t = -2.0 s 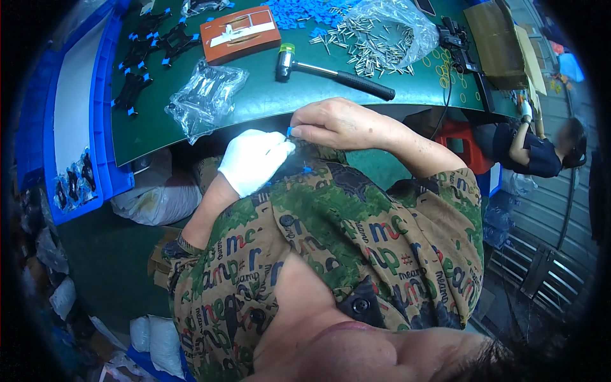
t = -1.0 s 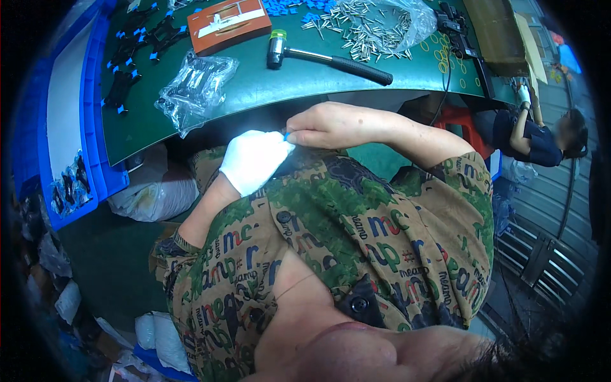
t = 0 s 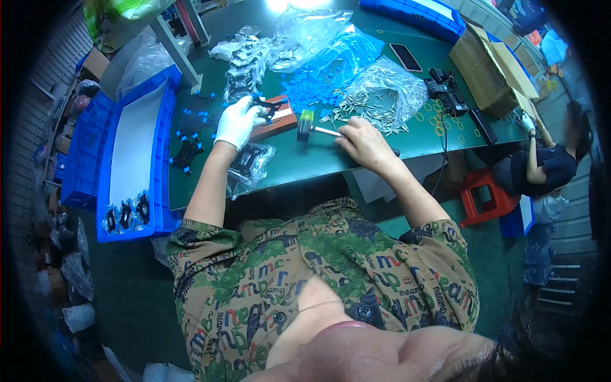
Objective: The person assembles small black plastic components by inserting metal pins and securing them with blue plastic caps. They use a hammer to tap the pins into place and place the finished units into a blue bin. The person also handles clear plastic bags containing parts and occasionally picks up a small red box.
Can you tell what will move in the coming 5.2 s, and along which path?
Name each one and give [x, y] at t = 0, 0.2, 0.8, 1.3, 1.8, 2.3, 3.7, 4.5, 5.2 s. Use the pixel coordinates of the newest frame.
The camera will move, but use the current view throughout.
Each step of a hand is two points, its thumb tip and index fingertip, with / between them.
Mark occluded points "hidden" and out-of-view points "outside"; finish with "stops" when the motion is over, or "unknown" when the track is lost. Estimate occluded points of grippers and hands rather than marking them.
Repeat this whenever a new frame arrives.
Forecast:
black bracket with blue caps: [266, 107] [270, 108] [268, 107] [252, 116] [263, 104] [264, 102] [223, 189] [227, 194] [227, 188]
mallet with green cap: [334, 133] [330, 104] [316, 81] [335, 110] [319, 111] [292, 89] [339, 134] stops
small clear plastic bag: hidden hidden hidden hidden hidden hidden hidden [331, 41] [234, 163]
left hand: [259, 109]/[264, 101] [262, 109]/[265, 103] [264, 110]/[263, 99] [246, 119]/[236, 118] [261, 108]/[249, 109] [267, 105]/[255, 106] [215, 195]/[213, 186] [220, 199]/[219, 193] [220, 189]/[219, 167]
right hand: [338, 140]/[343, 135] [327, 120]/[329, 116] [319, 98]/[317, 85] [338, 125]/[336, 114] [321, 124]/[318, 113] [303, 98]/[301, 85] [338, 47]/[341, 48] [332, 31]/[335, 33] [223, 134]/[220, 145]

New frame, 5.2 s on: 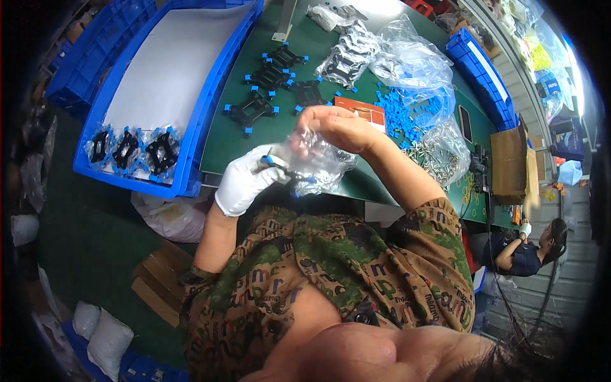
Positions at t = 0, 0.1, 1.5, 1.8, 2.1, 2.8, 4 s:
black bracket with blue caps: [284, 172] [275, 170] [270, 184] [242, 188] [243, 106] [257, 101] [260, 114]
small clear plastic bag: [309, 153] [296, 148] [289, 160] [270, 134] [264, 116] [265, 111] [289, 133]
left hand: [278, 171]/[281, 144] [267, 169]/[271, 157] [255, 183]/[258, 173] [225, 181]/[228, 173] [224, 91]/[230, 98] [248, 86]/[242, 100] [252, 115]/[242, 109]
right hand: [315, 117]/[299, 123] [322, 106]/[300, 107] [288, 134]/[284, 132] [274, 103]/[272, 101] [252, 92]/[249, 85] [248, 86]/[242, 82] [277, 100]/[267, 96]

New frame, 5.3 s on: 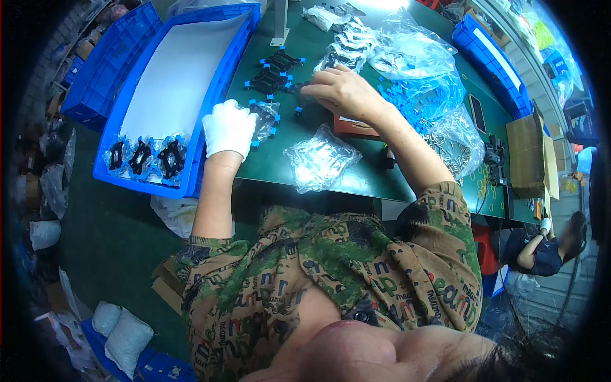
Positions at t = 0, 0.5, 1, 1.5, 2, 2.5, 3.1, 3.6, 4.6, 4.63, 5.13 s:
black bracket with blue caps: [261, 118] [268, 136] [259, 136] [259, 136] [259, 136] [259, 136] [259, 136] [259, 136] [259, 136] [259, 136] hidden
small clear plastic bag: hidden hidden hidden hidden [409, 58] [381, 98] [328, 102] [351, 84] [300, 103] [281, 110] [257, 135]
black bracket with blue caps: [305, 95] [305, 95] [305, 95] [305, 95] [305, 95] [305, 95] [305, 95] [305, 95] [220, 48] [209, 56] [248, 120]
left hand: [253, 115]/[244, 112] [259, 128]/[250, 128] [234, 143]/[229, 139] [251, 159]/[248, 148] [239, 132]/[253, 111] [276, 111]/[276, 82] [293, 83]/[297, 76] [291, 56]/[293, 52] [217, 58]/[213, 48] [202, 63]/[201, 52] [240, 117]/[246, 105]
right hand: [321, 97]/[308, 92] [409, 66]/[404, 59] [406, 55]/[412, 55] [406, 49]/[410, 49] [416, 48]/[419, 48] [407, 79]/[394, 81] [366, 93]/[358, 90] [371, 88]/[361, 85] [310, 105]/[306, 106] [297, 109]/[295, 107] [265, 123]/[268, 112]

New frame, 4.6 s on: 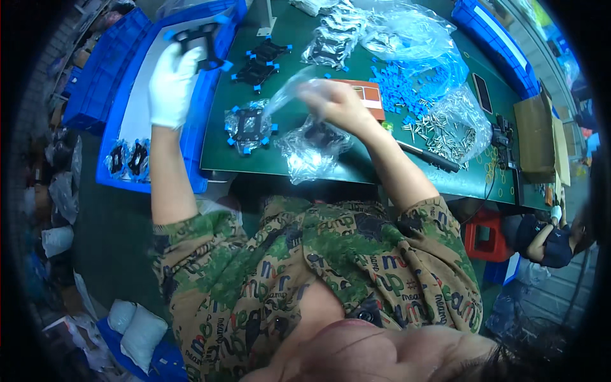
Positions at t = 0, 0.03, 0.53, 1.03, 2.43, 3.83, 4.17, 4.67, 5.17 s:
small clear plastic bag: [290, 92] [270, 102] [240, 137] [247, 128] [255, 124] [264, 112] stops
black bracket with blue caps: [199, 45] [188, 54] [238, 114] [245, 113] [247, 110] [249, 117] [256, 115] [241, 127] [241, 127]
left hand: [201, 55]/[197, 45] [186, 61]/[184, 50] [231, 111]/[238, 98] [245, 116]/[236, 105] [242, 111]/[236, 107] [238, 113]/[224, 100] [254, 113]/[239, 100] [246, 83]/[230, 68] [224, 64]/[214, 56]
right hand: [303, 92]/[299, 94] [290, 97]/[288, 96] [260, 114]/[262, 103] [267, 111]/[267, 93] [274, 104]/[273, 92] [277, 104]/[275, 97] [288, 85]/[286, 76] [419, 51]/[418, 51] [418, 32]/[419, 33]

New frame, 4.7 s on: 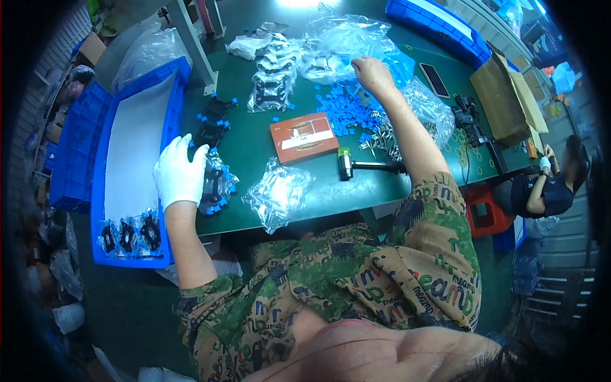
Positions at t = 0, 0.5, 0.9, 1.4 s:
black bracket with blue caps: [209, 134] [209, 134] [206, 134] [151, 165]
small clear plastic bag: hidden [338, 51] [351, 57] [232, 126]
left hand: [202, 147]/[185, 137] [180, 133]/[170, 126] [204, 133]/[190, 114] [143, 165]/[139, 156]
right hand: [355, 66]/[354, 65] [351, 46]/[352, 48] [356, 36]/[359, 43] [238, 109]/[233, 115]

